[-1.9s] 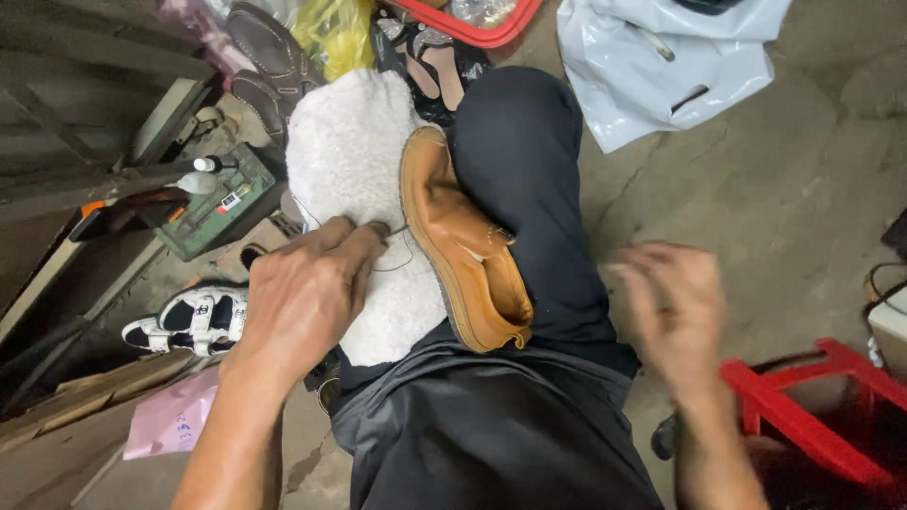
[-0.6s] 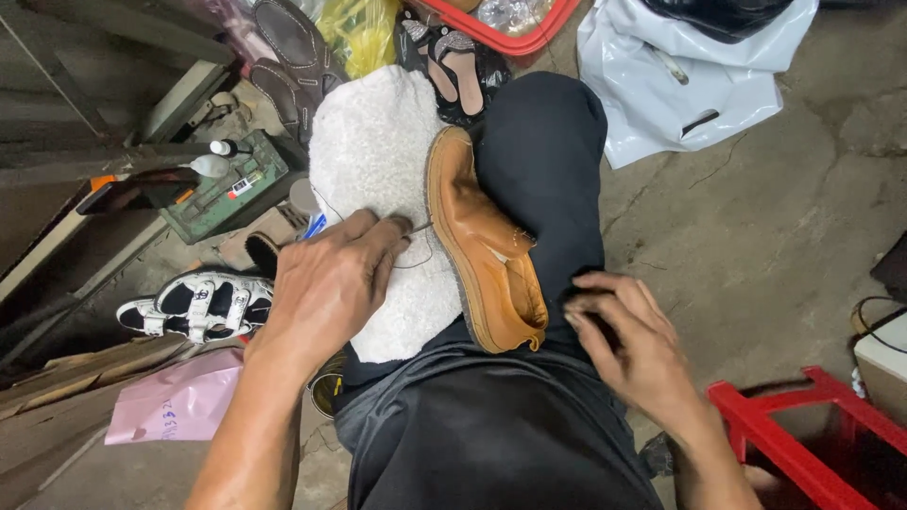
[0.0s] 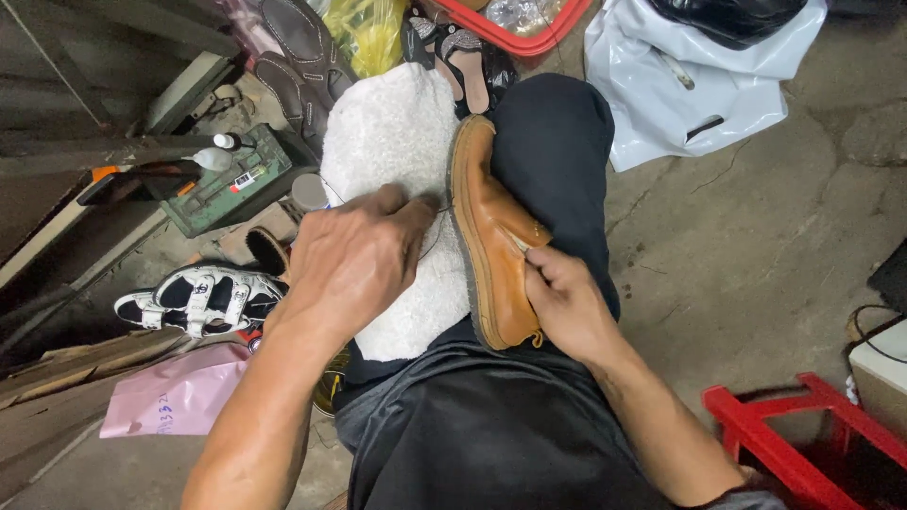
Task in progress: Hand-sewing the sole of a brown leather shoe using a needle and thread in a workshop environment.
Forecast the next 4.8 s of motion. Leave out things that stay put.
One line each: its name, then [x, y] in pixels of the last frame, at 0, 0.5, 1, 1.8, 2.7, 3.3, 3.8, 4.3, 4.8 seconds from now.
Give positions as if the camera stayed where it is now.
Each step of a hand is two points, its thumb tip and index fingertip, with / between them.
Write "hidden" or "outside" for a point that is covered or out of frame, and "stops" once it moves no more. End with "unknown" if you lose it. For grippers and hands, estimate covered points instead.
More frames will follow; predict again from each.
tan leather slip-on shoe: [495, 237] [495, 223] [498, 226] [481, 245] [481, 236] [481, 229] [471, 224] [485, 237] [485, 237]
sewing awl needle: [439, 211] [440, 197] [448, 197] [423, 207] [408, 228] [397, 244] [378, 334] [411, 284] [407, 272]
dark sewing thread: [429, 244] [430, 236] [437, 230] hidden hidden [404, 212] [379, 219] [405, 240] [422, 229]
left hand: [425, 222]/[422, 214] [408, 204]/[410, 221] [411, 199]/[432, 213] [438, 215]/[405, 215] [415, 230]/[387, 249] [403, 236]/[401, 202] [389, 288]/[362, 329] [425, 282]/[399, 268] [421, 257]/[420, 250]
right hand: [522, 264]/[517, 291] [492, 232]/[476, 219] [498, 239]/[478, 229] [496, 255]/[522, 271] unknown

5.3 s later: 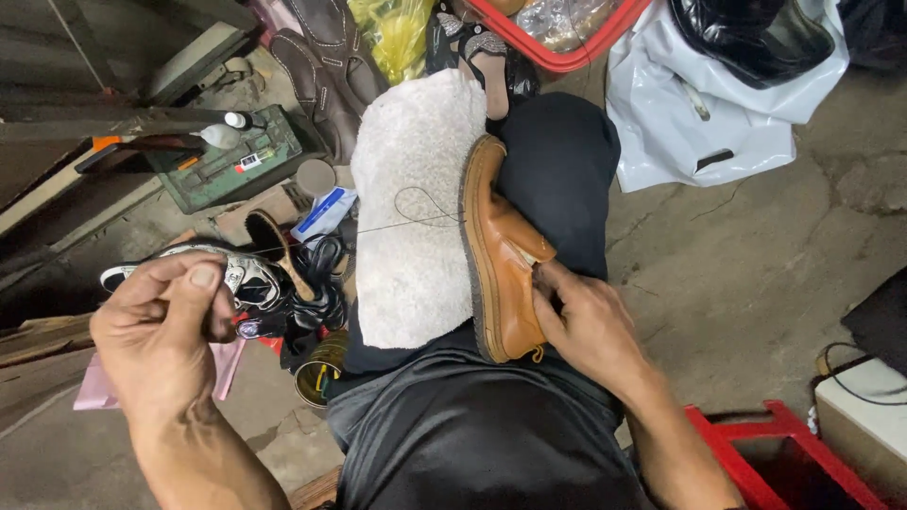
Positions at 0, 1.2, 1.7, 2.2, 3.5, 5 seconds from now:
tan leather slip-on shoe: [500, 252] [501, 237] [503, 241] [498, 233] [499, 233] [501, 253]
sewing awl needle: hidden [442, 271] [446, 270] [417, 231] [458, 220] [437, 236]
dark sewing thread: [411, 220] [406, 222] [404, 222] [446, 251] stops
left hand: [214, 265]/[216, 257] [444, 244]/[456, 226] [442, 233]/[452, 225] [410, 253]/[425, 222] [396, 271]/[433, 264] [412, 248]/[429, 238]
right hand: [534, 290]/[535, 295] [547, 309]/[540, 275] [557, 333]/[538, 316] [498, 280]/[499, 282] [482, 260]/[532, 289] [557, 309]/[555, 287]

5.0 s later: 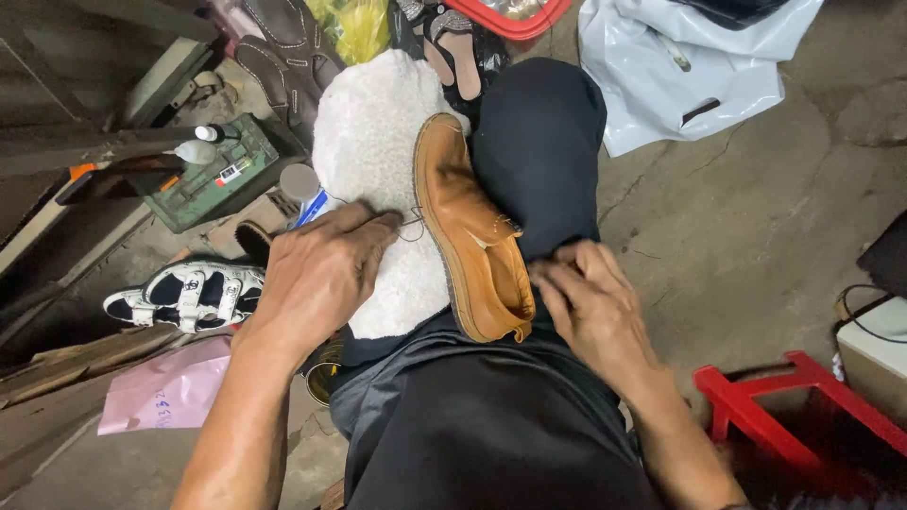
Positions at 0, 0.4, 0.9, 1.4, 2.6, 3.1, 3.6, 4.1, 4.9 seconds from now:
sewing awl needle: [407, 222] [413, 222] [417, 217] [416, 210] [357, 251] [390, 244] [379, 269] [368, 296] [348, 299]
left hand: [382, 238]/[399, 225] [389, 236]/[403, 219] [406, 224]/[403, 242] [402, 209]/[405, 230] [396, 273]/[340, 271] [408, 253]/[395, 234] [424, 269]/[409, 305] [368, 268]/[353, 312] [373, 286]/[359, 291]
right hand: [538, 283]/[534, 261] [585, 351]/[571, 352] [511, 249]/[498, 250] [468, 247]/[457, 239] [555, 278]/[532, 270] [531, 271]/[530, 232] [442, 255]/[426, 182] [559, 250]/[549, 226] [530, 287]/[543, 289]

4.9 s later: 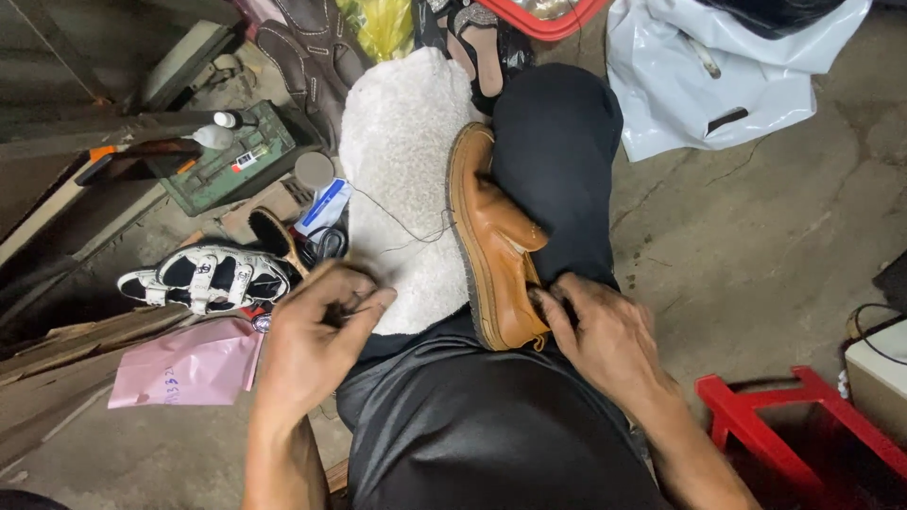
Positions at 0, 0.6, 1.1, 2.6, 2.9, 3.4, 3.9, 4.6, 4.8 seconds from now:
sewing awl needle: [361, 305] [410, 299] [433, 269] hidden hidden [423, 264] [425, 266] stops
dark sewing thread: [421, 237] [418, 231] [427, 235] [417, 231] [415, 224] [388, 213] [391, 221] [400, 222] [401, 220]
left hand: [387, 293]/[372, 297] [442, 299]/[427, 309] [414, 241]/[400, 186] [375, 273]/[386, 273] [265, 257]/[263, 241] [438, 245]/[453, 235] [432, 247]/[447, 232] [437, 243]/[450, 231] [438, 244]/[446, 223]
right hand: [542, 298]/[555, 300] [559, 293]/[585, 343] [605, 324]/[633, 337] [587, 315]/[596, 341] [632, 332]/[640, 364] [567, 301]/[555, 332] [533, 287]/[507, 270] [556, 317]/[520, 305] [558, 308]/[532, 288]

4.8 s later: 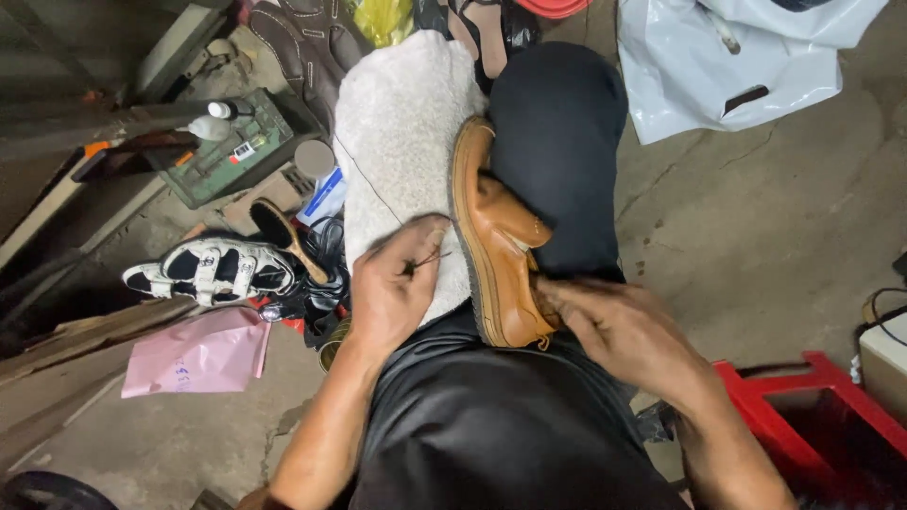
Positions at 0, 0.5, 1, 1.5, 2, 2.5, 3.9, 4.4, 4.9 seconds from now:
tan leather slip-on shoe: [497, 235] [491, 222] [491, 211] [492, 207] [491, 207] [491, 210] [490, 229] [494, 229] [499, 229]
sewing awl needle: [431, 258] [390, 273] [439, 221] [439, 222] [445, 214] [450, 201] [443, 224] [444, 218] [364, 238]
dark sewing thread: [397, 217] [404, 228] [404, 228] [404, 228] [404, 228] [404, 228] [404, 228] [436, 251] [419, 234]
left hand: [438, 238]/[446, 217] [404, 283]/[399, 235] [415, 266]/[434, 239] [403, 276]/[426, 235] [345, 267]/[441, 227] [436, 235]/[454, 227] [436, 238]/[431, 243] [435, 220]/[429, 236] [406, 247]/[338, 249]
right hand: [564, 302]/[537, 281] [478, 265]/[473, 237] [488, 252]/[487, 248] [486, 249]/[530, 277] [478, 250]/[529, 275] [482, 246]/[498, 272] [522, 260]/[512, 267] [505, 231]/[491, 239] [525, 275]/[519, 266]

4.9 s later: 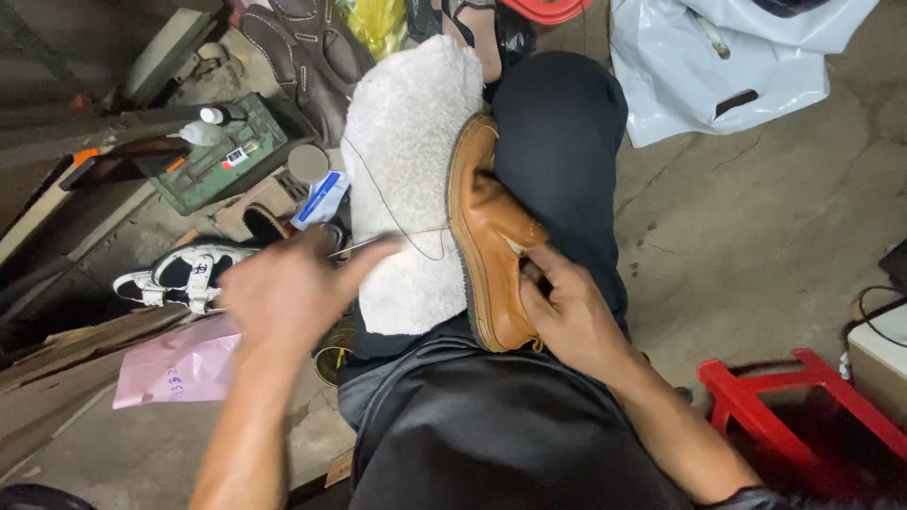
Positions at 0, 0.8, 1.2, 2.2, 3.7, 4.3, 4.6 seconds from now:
sewing awl needle: [357, 246] [370, 259] [393, 268] [411, 267] hidden [422, 292] [433, 281]
dark sewing thread: [415, 244] [414, 256] [420, 258] [372, 227] [439, 264] [417, 251] [370, 261]
left hand: [400, 255]/[332, 258] [379, 267]/[366, 268] [387, 279]/[376, 280] [431, 266]/[413, 290] [380, 322]/[386, 316] [417, 270]/[413, 216] [440, 265]/[449, 252]
right hand: [520, 280]/[514, 271] [573, 316]/[566, 282] [513, 296]/[518, 268] [457, 268]/[429, 204] [562, 306]/[572, 328] [611, 300]/[619, 272] [555, 307]/[562, 303]

